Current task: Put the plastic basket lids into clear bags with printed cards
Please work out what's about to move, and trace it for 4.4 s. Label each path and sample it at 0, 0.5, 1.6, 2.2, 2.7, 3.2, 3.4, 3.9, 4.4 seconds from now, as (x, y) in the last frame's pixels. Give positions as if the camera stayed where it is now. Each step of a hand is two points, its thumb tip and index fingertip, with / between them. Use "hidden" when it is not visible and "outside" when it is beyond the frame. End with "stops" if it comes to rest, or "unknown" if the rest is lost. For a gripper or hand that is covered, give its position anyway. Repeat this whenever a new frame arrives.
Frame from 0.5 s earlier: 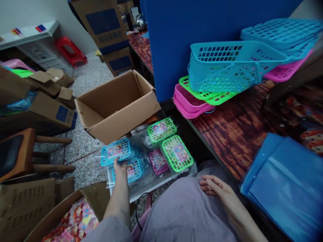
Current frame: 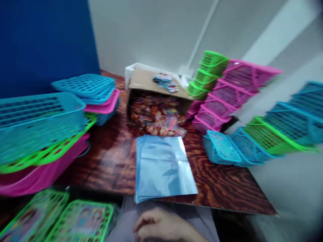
blue lidded plastic basket: (222, 148) (222, 148) hidden (232, 181) (221, 218) (196, 225) (192, 226) (188, 223) (192, 223)
clear plastic bag: (165, 167) (165, 167) (165, 167) (166, 165) (164, 164) (165, 159) stops
right hand: (135, 233)/(134, 231) (235, 155)/(234, 159) unknown

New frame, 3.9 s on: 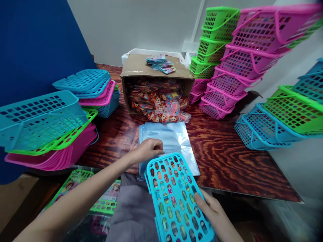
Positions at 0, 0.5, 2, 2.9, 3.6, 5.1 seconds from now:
blue lidded plastic basket: (178, 198) (182, 199) (174, 194) (175, 194) (175, 194) (183, 221)
clear plastic bag: (168, 144) (165, 144) (167, 145) (165, 142) (168, 151) (177, 163)
left hand: (163, 152)/(160, 153) (157, 152)/(159, 156) (161, 152)/(159, 156) (162, 153)/(159, 158) (157, 193)/(160, 191) (168, 204)/(161, 177)
right hand: (194, 191)/(184, 185) (198, 192)/(189, 186) (194, 195)/(188, 187) (183, 147)/(181, 152) (194, 180)/(189, 175) unknown

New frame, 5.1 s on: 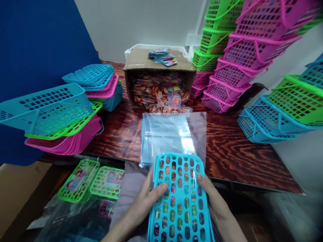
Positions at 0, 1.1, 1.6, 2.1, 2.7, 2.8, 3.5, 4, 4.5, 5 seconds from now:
blue lidded plastic basket: (179, 198) (174, 194) (176, 192) (176, 191) (180, 198) (179, 199) (179, 141) (177, 131) stops
clear plastic bag: (177, 151) (171, 177) (174, 178) (174, 179) (178, 188) (178, 189) (178, 131) stops
left hand: (166, 182)/(160, 163) (155, 203)/(151, 183) (162, 201)/(166, 204) (154, 160)/(154, 155) (168, 187)/(161, 173) (169, 190)/(162, 175) (170, 137)/(169, 132) (163, 136)/(161, 126) (189, 157)/(189, 145) (180, 147)/(188, 139)

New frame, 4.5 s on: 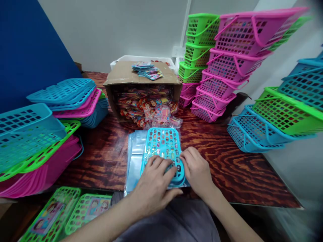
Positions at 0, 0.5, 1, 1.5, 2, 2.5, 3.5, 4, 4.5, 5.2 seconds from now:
blue lidded plastic basket: (164, 155) (166, 154) (168, 145) (170, 155) (162, 156) (160, 156) (159, 156) (161, 158) stops
clear plastic bag: (164, 151) (165, 149) (169, 142) (169, 151) (161, 151) (159, 152) (158, 150) (160, 153) stops
left hand: (179, 186)/(178, 169) (169, 173)/(178, 162) (164, 159)/(175, 148) (169, 184)/(176, 171) (142, 162)/(144, 162) (137, 165)/(141, 166) (144, 157)/(144, 160) (141, 166)/(143, 169) (140, 181)/(148, 169) (146, 170)/(152, 166)
right hand: (183, 157)/(181, 162) (184, 159)/(180, 158) (189, 150)/(185, 152) (194, 172)/(190, 172) (176, 168)/(173, 164) (167, 166)/(165, 162) (148, 165)/(151, 160) (151, 167)/(150, 172) (155, 176)/(151, 176) (159, 172)/(155, 162)

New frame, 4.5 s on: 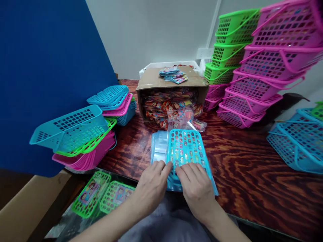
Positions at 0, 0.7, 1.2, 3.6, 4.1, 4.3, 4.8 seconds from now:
blue lidded plastic basket: (188, 158) (188, 158) (186, 157) (191, 214) (187, 155) stops
clear plastic bag: (187, 153) (187, 154) (185, 153) (193, 222) (187, 158) (185, 160) (184, 162)
left hand: (165, 176)/(172, 167) (170, 167)/(176, 165) (167, 166)/(168, 162) outside/(173, 203) (176, 159)/(176, 153) (159, 171)/(159, 163) (155, 183)/(160, 180)
right hand: (180, 174)/(175, 173) (184, 171)/(180, 161) (208, 172)/(202, 167) outside/(211, 204) (222, 170)/(210, 162) (223, 197)/(223, 182) (218, 197)/(213, 188)

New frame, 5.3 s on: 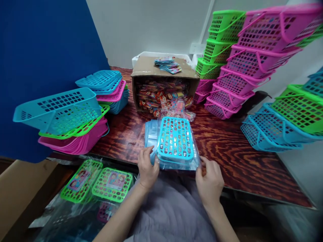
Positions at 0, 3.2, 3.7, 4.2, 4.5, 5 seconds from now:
clear plastic bag: (176, 142) (176, 127) stops
small bunch of printed cards: hidden (159, 60) (159, 51) (165, 42) (166, 105) (194, 135)
right hand: (201, 165)/(200, 158) (155, 62)/(158, 61) (157, 57)/(160, 56) (170, 46)/(167, 44) (174, 119)/(167, 107) (200, 127)/(194, 121)

